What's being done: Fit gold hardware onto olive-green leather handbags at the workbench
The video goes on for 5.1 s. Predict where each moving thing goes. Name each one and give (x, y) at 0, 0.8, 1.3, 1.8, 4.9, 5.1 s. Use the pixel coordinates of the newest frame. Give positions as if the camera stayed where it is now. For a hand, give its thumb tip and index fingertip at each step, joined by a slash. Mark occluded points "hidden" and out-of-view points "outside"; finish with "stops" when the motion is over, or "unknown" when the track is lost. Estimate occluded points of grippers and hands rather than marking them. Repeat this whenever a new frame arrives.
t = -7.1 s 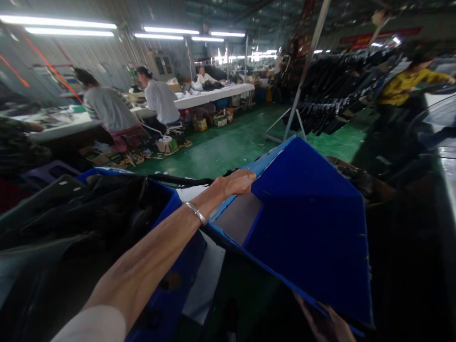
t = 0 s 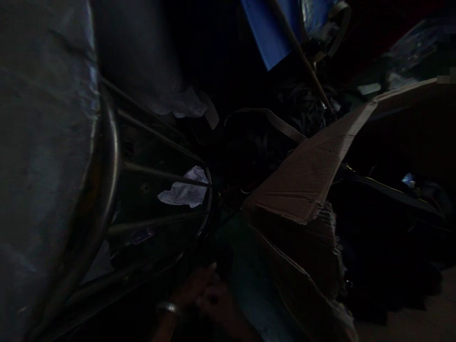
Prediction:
bunch of dark leather straps: hidden (217, 280) (222, 285) (204, 252) outside outside
left hand: (214, 273)/(216, 278) (192, 240)/(195, 255) (226, 257)/(222, 267) (193, 240)/(205, 246) outside outside

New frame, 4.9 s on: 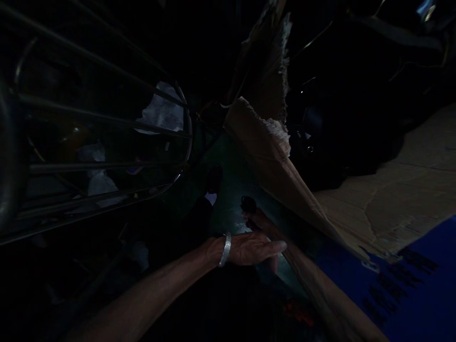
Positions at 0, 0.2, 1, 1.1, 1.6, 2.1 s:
bunch of dark leather straps: (249, 208) (254, 240) (224, 240) (220, 244) (218, 256) (235, 240)
left hand: (279, 243)/(270, 254) (252, 255)/(230, 273) (204, 238)/(210, 242) (203, 244)/(205, 248) (203, 258)/(203, 265) (219, 313)/(222, 321)

